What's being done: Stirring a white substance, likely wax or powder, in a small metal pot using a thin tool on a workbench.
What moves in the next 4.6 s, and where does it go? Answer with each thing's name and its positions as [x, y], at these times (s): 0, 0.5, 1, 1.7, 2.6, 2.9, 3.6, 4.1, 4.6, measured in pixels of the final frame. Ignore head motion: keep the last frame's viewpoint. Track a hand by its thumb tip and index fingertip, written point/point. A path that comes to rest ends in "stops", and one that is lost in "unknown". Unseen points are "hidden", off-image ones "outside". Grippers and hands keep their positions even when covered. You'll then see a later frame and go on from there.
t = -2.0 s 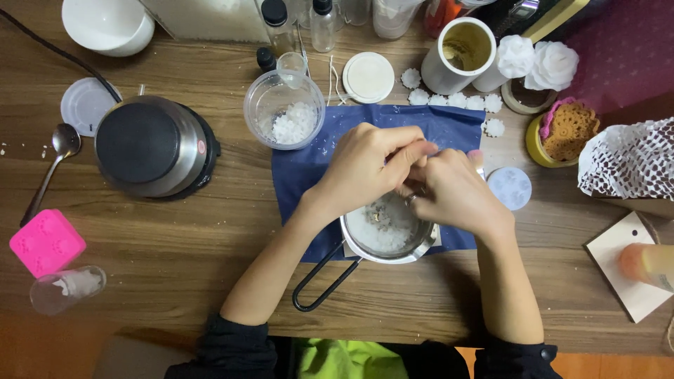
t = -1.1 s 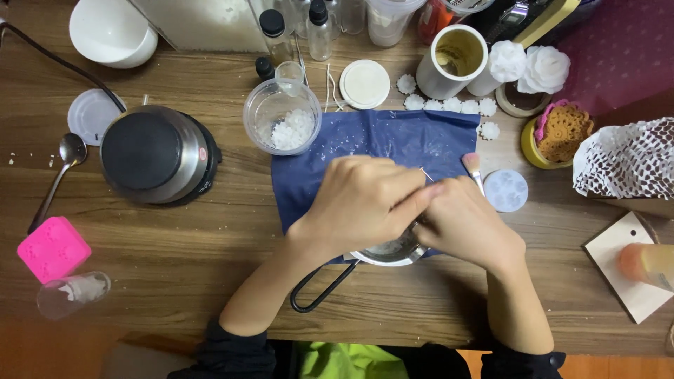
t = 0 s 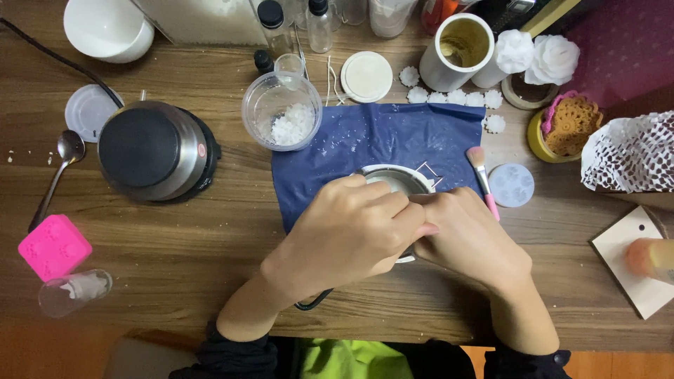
left hand: [432, 229]/[397, 229] [429, 203]/[394, 206] [422, 148]/[399, 153] [452, 195]/[430, 202] [451, 226]/[404, 232] [447, 229]/[430, 214] [459, 223]/[416, 229] [415, 221]/[422, 216] [422, 218]/[420, 218]
right hand: [430, 230]/[441, 237] [430, 221]/[438, 218] [411, 200]/[421, 196] [429, 219]/[447, 221] [438, 237]/[452, 237] [428, 235]/[449, 237] [413, 230]/[441, 237] [431, 233]/[448, 233] [435, 234]/[448, 236]

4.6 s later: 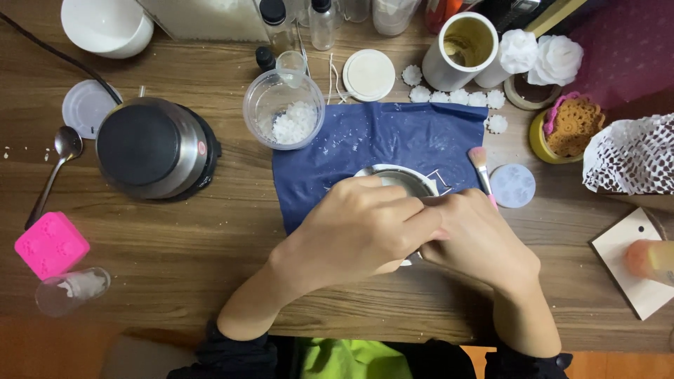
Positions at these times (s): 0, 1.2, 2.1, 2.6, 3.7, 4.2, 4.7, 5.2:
left hand: [425, 219]/[424, 220] [457, 207]/[410, 209] [446, 186]/[402, 194] [440, 182]/[401, 185] [436, 169]/[416, 185] [439, 172]/[420, 180] [440, 187]/[415, 199] [434, 185]/[415, 197]
right hand: [437, 235]/[450, 236] [441, 221]/[457, 219] [439, 205]/[448, 202] [427, 207]/[442, 205] [428, 199]/[439, 203] [426, 209]/[445, 209] [420, 208]/[438, 210] [412, 206]/[431, 206]

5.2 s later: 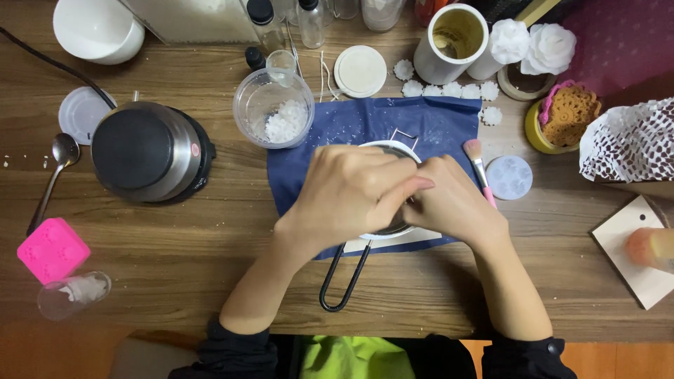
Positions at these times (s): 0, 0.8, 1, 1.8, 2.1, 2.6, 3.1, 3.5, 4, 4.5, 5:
thin metal stirring tool: hidden hidden hidden hidden hidden [384, 169] [402, 140] [397, 156] [398, 157] [435, 166] [476, 169]
left hand: [422, 178]/[405, 191] [424, 199]/[398, 209] [424, 205]/[394, 216] [416, 203]/[406, 202] [415, 177]/[407, 182] [403, 122]/[378, 142] [418, 130]/[404, 128] [356, 235]/[359, 139] [361, 244]/[352, 149] [371, 201]/[373, 183] [389, 201]/[380, 208]
right hand: [407, 201]/[426, 201] [419, 213]/[432, 214] [416, 211]/[431, 214] [410, 207]/[426, 207] [397, 194]/[412, 195] [402, 178]/[402, 175] [404, 175]/[419, 172] [379, 177]/[406, 185] [381, 183]/[407, 190] [398, 182]/[396, 183] [428, 185]/[424, 190]

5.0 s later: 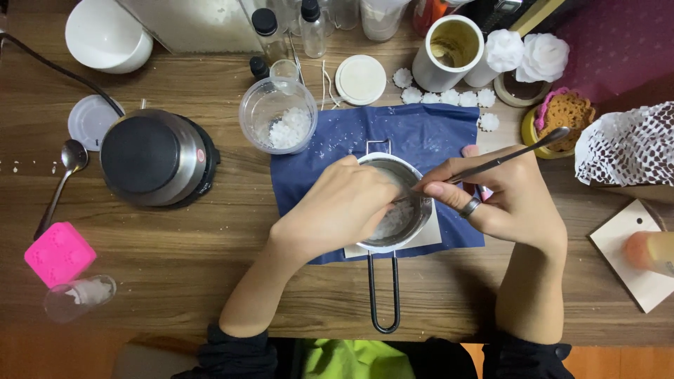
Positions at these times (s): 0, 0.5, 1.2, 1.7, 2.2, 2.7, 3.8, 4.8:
thin metal stirring tool: [472, 172] [418, 175] hidden hidden hidden hidden [416, 184] [406, 175]
left hand: [389, 204]/[380, 211] [372, 176]/[367, 187] [415, 184]/[404, 184] [424, 188]/[404, 190] [419, 190]/[404, 197] [408, 169]/[377, 189] [432, 186]/[412, 191] [334, 183]/[351, 163]
right hand: [426, 187]/[422, 192] [396, 192]/[394, 192] [421, 205]/[425, 202] [421, 209]/[430, 203] [421, 210]/[425, 207] [414, 200]/[423, 196] [426, 212]/[420, 167] [442, 120]/[429, 150]

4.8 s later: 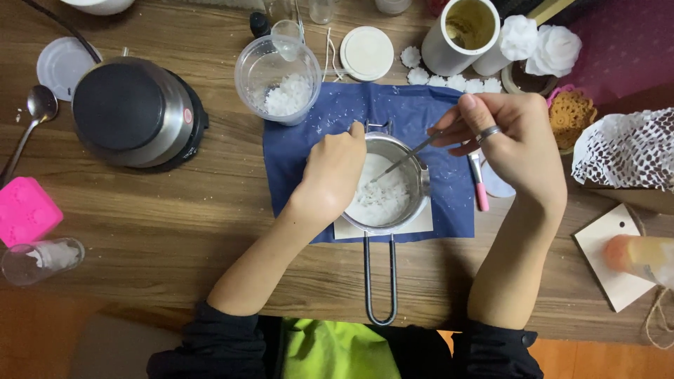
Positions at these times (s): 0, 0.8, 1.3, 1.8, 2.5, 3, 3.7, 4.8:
left hand: [331, 159]/[351, 140] [459, 170]/[473, 112] [480, 195]/[502, 174] [474, 184]/[501, 173] [469, 171]/[500, 169] [470, 165]/[490, 171] [448, 138]/[485, 151] [424, 126]/[470, 135]
right hand: [459, 97]/[439, 128] [453, 159]/[453, 176] [455, 193]/[425, 198] [464, 204]/[437, 201] [467, 201]/[459, 211] [470, 196]/[464, 206] [452, 186]/[449, 189] [430, 157]/[434, 184]

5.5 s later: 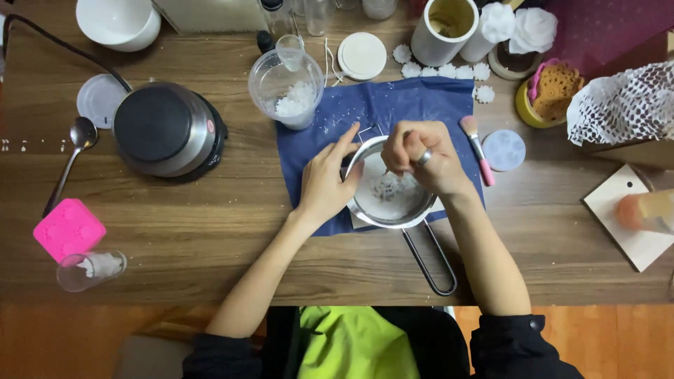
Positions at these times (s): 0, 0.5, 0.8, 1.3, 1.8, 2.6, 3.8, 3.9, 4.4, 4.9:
thin metal stirring tool: [388, 172] [398, 166] [405, 163] [410, 163] [396, 164] [403, 168] [407, 144] [409, 144] [410, 156] [404, 165]
left hand: [359, 164]/[358, 124] [359, 163]/[361, 123] [367, 163]/[372, 126] [361, 159]/[365, 130] [361, 158]/[363, 131] [355, 156]/[357, 132] [358, 158]/[357, 130] [359, 159]/[356, 128] [354, 154]/[360, 131] [352, 153]/[359, 134]
right hand: [406, 133]/[400, 168] [416, 173]/[413, 198] [433, 107]/[424, 134] [462, 110]/[426, 144] [440, 134]/[403, 153] [473, 120]/[423, 142] [465, 64]/[441, 97] [464, 62]/[439, 98] [485, 103]/[440, 139] [439, 128]/[429, 161]

